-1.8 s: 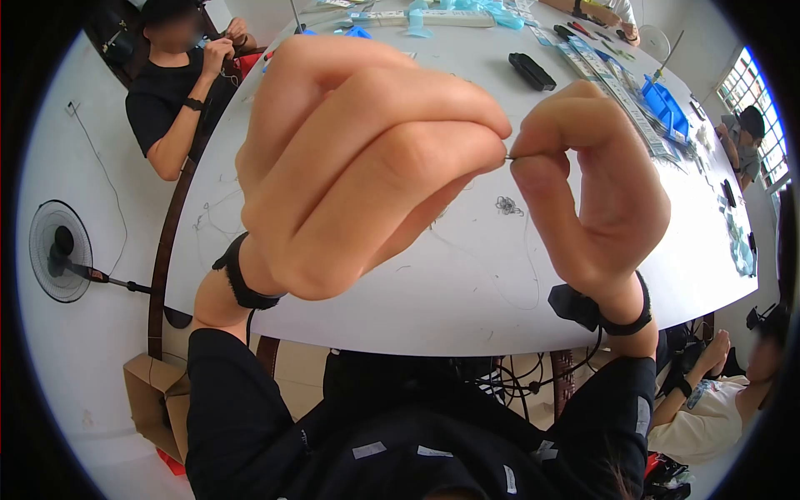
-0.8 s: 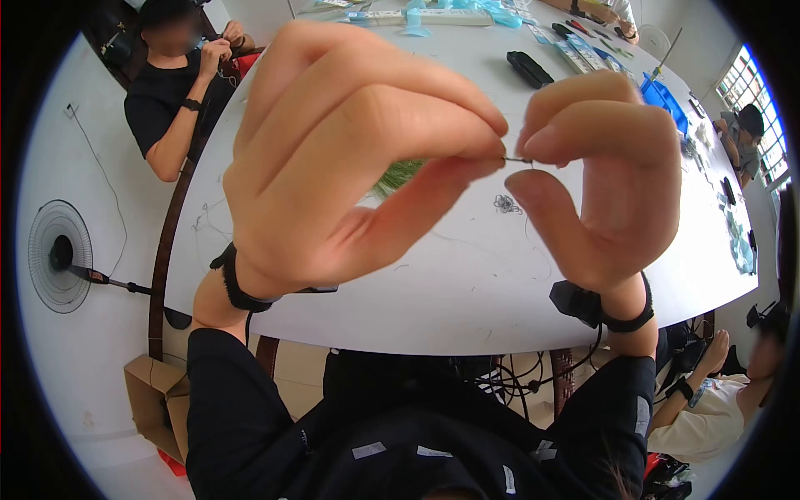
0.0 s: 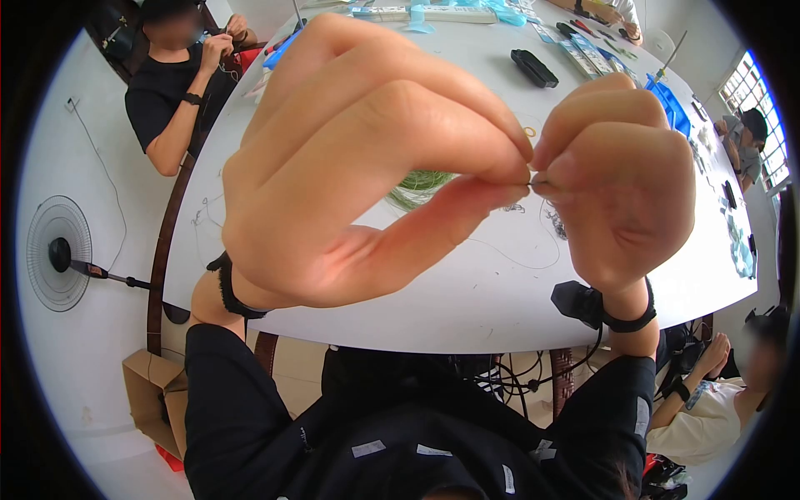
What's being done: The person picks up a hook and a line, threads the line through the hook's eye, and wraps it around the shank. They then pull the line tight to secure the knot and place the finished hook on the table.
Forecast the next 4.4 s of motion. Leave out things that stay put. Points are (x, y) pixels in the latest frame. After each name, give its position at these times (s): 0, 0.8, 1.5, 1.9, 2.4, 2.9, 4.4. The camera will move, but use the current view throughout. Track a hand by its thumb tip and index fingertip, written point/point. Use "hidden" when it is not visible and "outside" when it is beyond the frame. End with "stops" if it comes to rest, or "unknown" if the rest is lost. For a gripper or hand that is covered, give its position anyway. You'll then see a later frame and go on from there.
small fishing hook with thin line: (535, 184) (538, 177) (562, 149) (504, 206) (446, 250) (419, 249) (250, 152)
left hand: (476, 170)/(500, 158) (441, 160)/(475, 150) (449, 141)/(471, 131) (411, 235)/(430, 223) (402, 280)/(422, 262) (376, 252)/(391, 235) (267, 276)/(273, 276)
right hand: (542, 157)/(570, 166) (526, 192)/(571, 143) (586, 159)/(597, 135) (526, 213)/(533, 214) (464, 252)/(471, 245) (429, 257)/(432, 256) (246, 155)/(253, 142)

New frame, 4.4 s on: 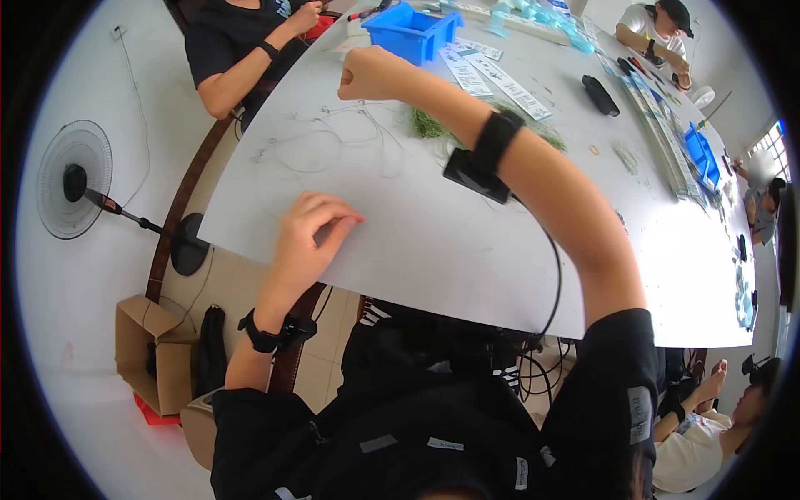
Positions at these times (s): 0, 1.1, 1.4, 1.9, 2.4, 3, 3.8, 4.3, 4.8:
small fishing hook with thin line: (340, 97) (368, 105) (368, 105) (368, 105) (368, 105) (368, 105) (368, 105) hidden hidden
bundle of green fishing lines: (435, 124) (435, 124) (435, 124) (435, 124) (435, 124) (487, 136) (487, 139) (480, 193) (494, 192)
left hand: (350, 218)/(356, 219) (356, 224)/(360, 227) (394, 209)/(397, 214) (480, 156)/(478, 159) (467, 140)/(475, 139) (462, 135)/(473, 138) (458, 133)/(471, 135) (467, 145)/(477, 129) (474, 193)/(494, 182)
right hand: (341, 97)/(348, 88) (418, 84)/(414, 91) (689, 446)/(697, 419) unknown

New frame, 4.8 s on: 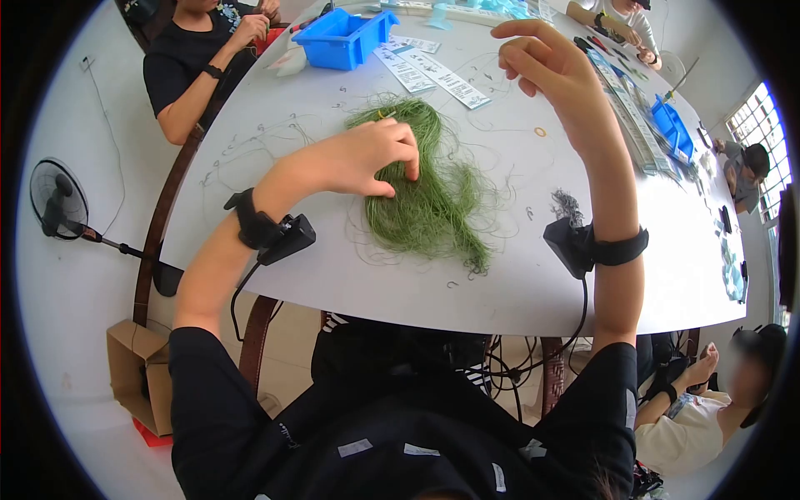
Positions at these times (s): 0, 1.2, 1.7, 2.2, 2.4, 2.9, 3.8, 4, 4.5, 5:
bundle of green fishing lines: (425, 187) (447, 149) (438, 155) (430, 154) (440, 149) (445, 143) (465, 150) stops
single green fishing line: hidden hidden hidden hidden (412, 95) (567, 55) (611, 122) (539, 127) (509, 69) (506, 51)
left hand: (389, 191)/(409, 177) (419, 103)/(426, 91) (409, 86)/(421, 84) (398, 99)/(418, 85) (389, 124)/(413, 106) (387, 118)/(405, 97) (525, 139)/(515, 136) (523, 72)/(519, 86) (500, 50)/(493, 68) (495, 37)/(504, 45)
right hand: (507, 54)/(494, 38) (503, 80)/(501, 77) (424, 128)/(439, 128) (410, 124)/(417, 124) (420, 91)/(419, 95) outside (654, 109)/(634, 115) (554, 136)/(559, 136) (527, 79)/(531, 68) (511, 57)/(500, 70)

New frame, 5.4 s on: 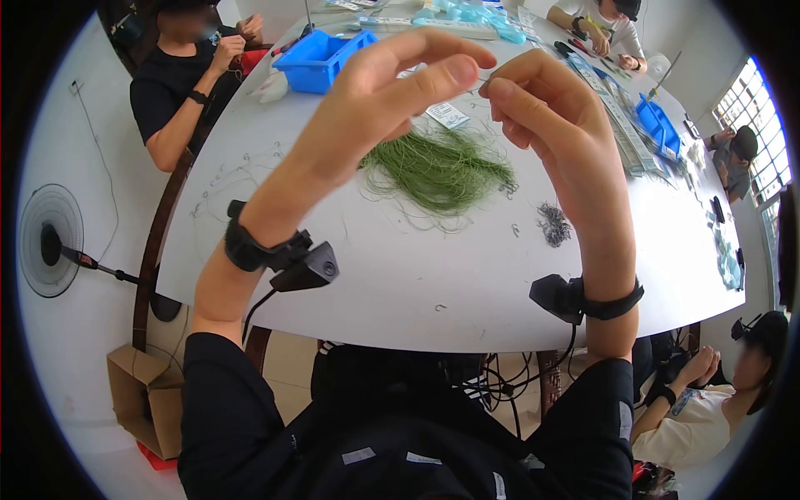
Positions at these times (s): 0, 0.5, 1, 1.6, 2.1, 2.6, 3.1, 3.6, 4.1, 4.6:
single green fishing line: (481, 82) (442, 74) (452, 80) (484, 97) (476, 92) (479, 83) (477, 72) (482, 90) (466, 25) (450, 56)
small metal fishing hook: hidden hidden hidden (484, 95) (474, 91) (479, 82) (470, 84) (456, 70) (372, 12) (426, 42)
left hand: (483, 78)/(487, 70) (370, 75)/(354, 87) (333, 67)/(338, 71) (462, 106)/(469, 92) (463, 92)/(451, 92) (465, 93)/(452, 85) (472, 76)/(467, 70) (440, 72)/(438, 69) (352, 13)/(360, 14) (414, 52)/(413, 47)
right hand: (498, 92)/(495, 101) (531, 83)/(520, 92) (535, 82)/(524, 102) (495, 101)/(489, 118) (493, 96)/(492, 78) (493, 87)/(494, 79) (489, 91)/(499, 79) (478, 73)/(424, 81) (687, 64)/(685, 69) (663, 60)/(620, 12)

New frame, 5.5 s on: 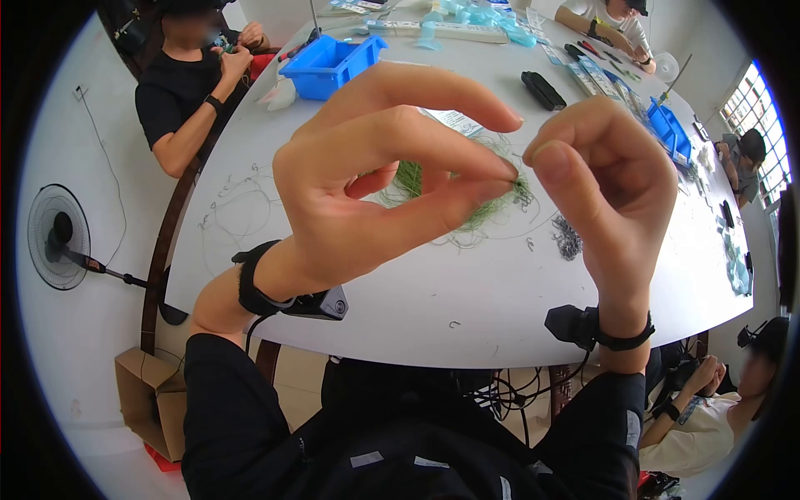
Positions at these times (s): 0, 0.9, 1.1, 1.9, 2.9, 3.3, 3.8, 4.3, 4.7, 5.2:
single green fishing line: (525, 175) (493, 146) (472, 154) (505, 140) (501, 143) (534, 170) (498, 172) (531, 205) (485, 192) (485, 173)
small metal fishing hook: (516, 182) (484, 138) (469, 112) (495, 158) (471, 116) (486, 139) (501, 171) (523, 221) (491, 146) (494, 167)
left hand: (475, 192)/(483, 170) (442, 150)/(444, 133) (430, 128)/(430, 109) (461, 174)/(469, 158) (420, 140)/(413, 120) (439, 160)/(452, 140) (453, 184)/(467, 164) (470, 211)/(500, 209) (449, 155)/(472, 143) (458, 157)/(475, 150)
right hand: (536, 157)/(542, 157) (486, 166)/(488, 162) (494, 209)/(491, 205) (524, 125)/(524, 129) (502, 174)/(503, 168) (544, 231)/(573, 208) (481, 194)/(487, 188) (568, 149)/(576, 129) (501, 248)/(518, 231) (472, 212)/(489, 199)

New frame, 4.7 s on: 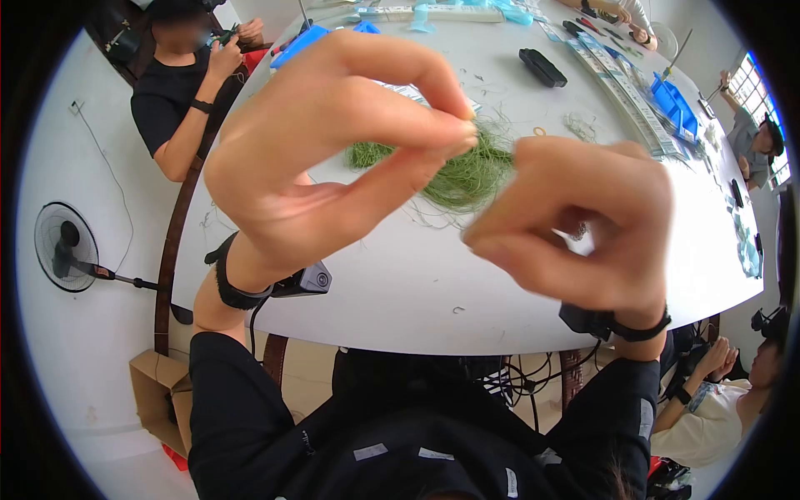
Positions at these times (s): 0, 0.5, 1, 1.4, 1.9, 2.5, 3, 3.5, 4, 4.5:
single green fishing line: (472, 181) (475, 161) (503, 193) (502, 184) (499, 169) (497, 155) (464, 182) (497, 159) (484, 134) (479, 166)
small metal fishing hook: (476, 132) (482, 154) (498, 173) (500, 176) (477, 151) (500, 182) (471, 140) (488, 152) (463, 128) (476, 144)
left hand: (434, 144)/(453, 131) (445, 145)/(459, 137) (445, 173)/(462, 167) (443, 176)/(470, 171) (427, 144)/(444, 139) (451, 172)/(477, 178) (429, 137)/(446, 133) (449, 144)/(463, 146) (430, 133)/(428, 126) (430, 134)/(447, 137)
right hand: (493, 240)/(511, 222) (464, 202)/(481, 188) (472, 161)/(481, 157) (518, 192)/(523, 172) (455, 207)/(468, 202) (487, 137)/(492, 133) (486, 228)/(481, 214) (539, 160)/(538, 150) (539, 155)/(536, 137) (505, 191)/(501, 172)

